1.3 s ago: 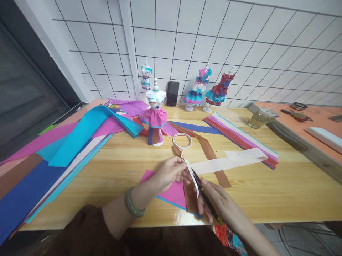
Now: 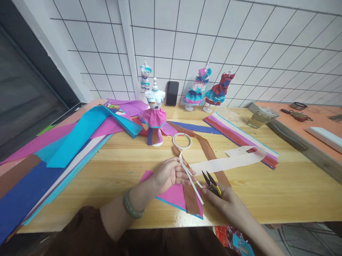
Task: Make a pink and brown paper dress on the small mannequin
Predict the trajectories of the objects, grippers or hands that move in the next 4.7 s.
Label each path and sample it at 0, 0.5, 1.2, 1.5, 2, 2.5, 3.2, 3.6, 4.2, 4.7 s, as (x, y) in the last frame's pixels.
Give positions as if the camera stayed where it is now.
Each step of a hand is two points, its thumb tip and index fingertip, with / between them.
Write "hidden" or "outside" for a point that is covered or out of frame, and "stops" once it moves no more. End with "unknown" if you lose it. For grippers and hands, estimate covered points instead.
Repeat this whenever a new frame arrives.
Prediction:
scissors with green and yellow handles: (213, 186) (214, 190) (210, 196) (208, 196) (205, 196) (200, 195) (195, 187) (194, 186) stops
right hand: (202, 187)/(202, 195) (205, 193)/(202, 197) (208, 185)/(205, 204) (206, 188)/(206, 209) (205, 186)/(198, 201) (198, 185)/(193, 198) (195, 179)/(193, 197) (194, 178)/(194, 197) (194, 178)/(197, 199) (193, 178)/(198, 198)

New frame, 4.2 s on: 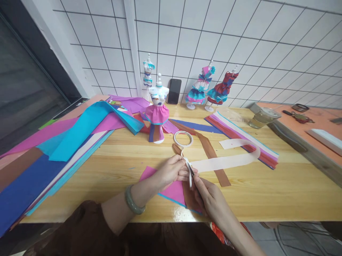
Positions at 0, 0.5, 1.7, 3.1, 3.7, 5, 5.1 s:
narrow white tape strip: (190, 175) (190, 175) (190, 176) (193, 176) (194, 179) (195, 191) (195, 191)
left hand: (188, 160)/(187, 163) (189, 159)/(186, 163) (190, 160)/(187, 164) (194, 163)/(187, 167) (196, 166)/(188, 170) stops
right hand: (194, 175)/(197, 195) (194, 175)/(198, 195) (196, 178)/(195, 195) (197, 170)/(197, 198) (196, 174)/(196, 201) (195, 174)/(185, 184) (195, 174)/(185, 183)

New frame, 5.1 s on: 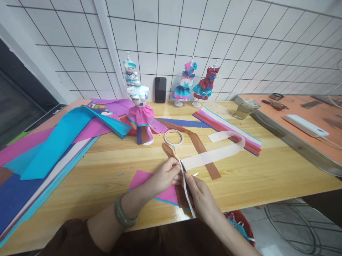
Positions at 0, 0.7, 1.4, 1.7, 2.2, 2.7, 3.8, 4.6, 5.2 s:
scissors with green and yellow handles: (186, 179) (189, 181) (200, 181) (201, 181) (196, 190) (199, 196) (223, 210) (202, 200) (198, 196)
narrow white tape strip: (186, 189) (186, 184) (195, 181) (196, 182) (189, 191) (192, 192) (190, 192) (189, 187) (189, 188)
right hand: (185, 172)/(177, 182) (187, 172)/(187, 191) (193, 167)/(198, 188) (195, 166)/(205, 193) (192, 182)/(199, 203) (197, 189)/(207, 213) (215, 199)/(221, 226) (197, 187)/(195, 209) (194, 183)/(191, 202)

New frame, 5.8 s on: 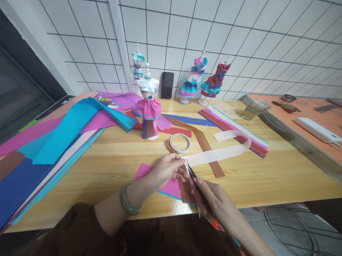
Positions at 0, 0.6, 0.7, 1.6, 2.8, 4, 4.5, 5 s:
scissors with green and yellow handles: (199, 188) (195, 183) (194, 182) (195, 180) (199, 185) stops
narrow white tape strip: (192, 181) (191, 178) (190, 177) (190, 171) stops
pale pink paper strip: (229, 152) (228, 151) (228, 151) (227, 151) (228, 152) (208, 146) stops
left hand: (189, 161)/(184, 164) (187, 159)/(186, 161) (186, 159)/(186, 160) (186, 160)/(190, 161) (189, 165)/(187, 165) (187, 164)/(189, 168) (193, 170)/(188, 172) (193, 172)/(189, 173)
right hand: (198, 179)/(193, 195) (193, 176)/(191, 192) (192, 175)/(192, 192) (194, 176)/(196, 192) (197, 178)/(200, 197) stops

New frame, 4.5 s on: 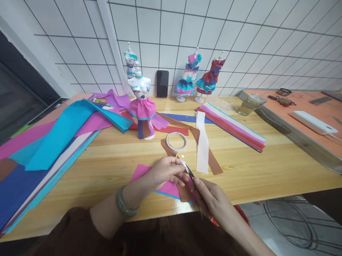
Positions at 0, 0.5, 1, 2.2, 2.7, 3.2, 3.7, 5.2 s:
scissors with green and yellow handles: (197, 184) (197, 185) (196, 186) (206, 198) (216, 201) (217, 200) (206, 198) (198, 188)
narrow white tape strip: (187, 169) (187, 169) (187, 170) (188, 174) (197, 206) (197, 196) (192, 188) (191, 186)
right hand: (195, 178)/(194, 195) (195, 177)/(194, 195) (195, 177)/(192, 195) (199, 182)/(202, 220) (208, 185)/(207, 218) (212, 186)/(212, 212) (200, 182)/(197, 203) (193, 175)/(192, 195)

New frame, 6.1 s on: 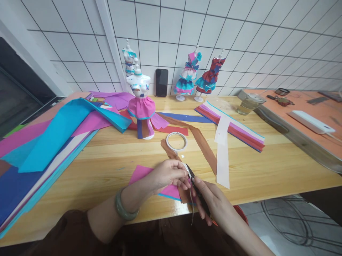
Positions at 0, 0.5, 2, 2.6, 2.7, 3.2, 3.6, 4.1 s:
left hand: (191, 174)/(187, 175) (190, 174)/(187, 175) (187, 165)/(185, 168) stops
right hand: (193, 177)/(192, 197) (194, 177)/(192, 197) (196, 181)/(200, 207) (195, 179)/(199, 204) stops

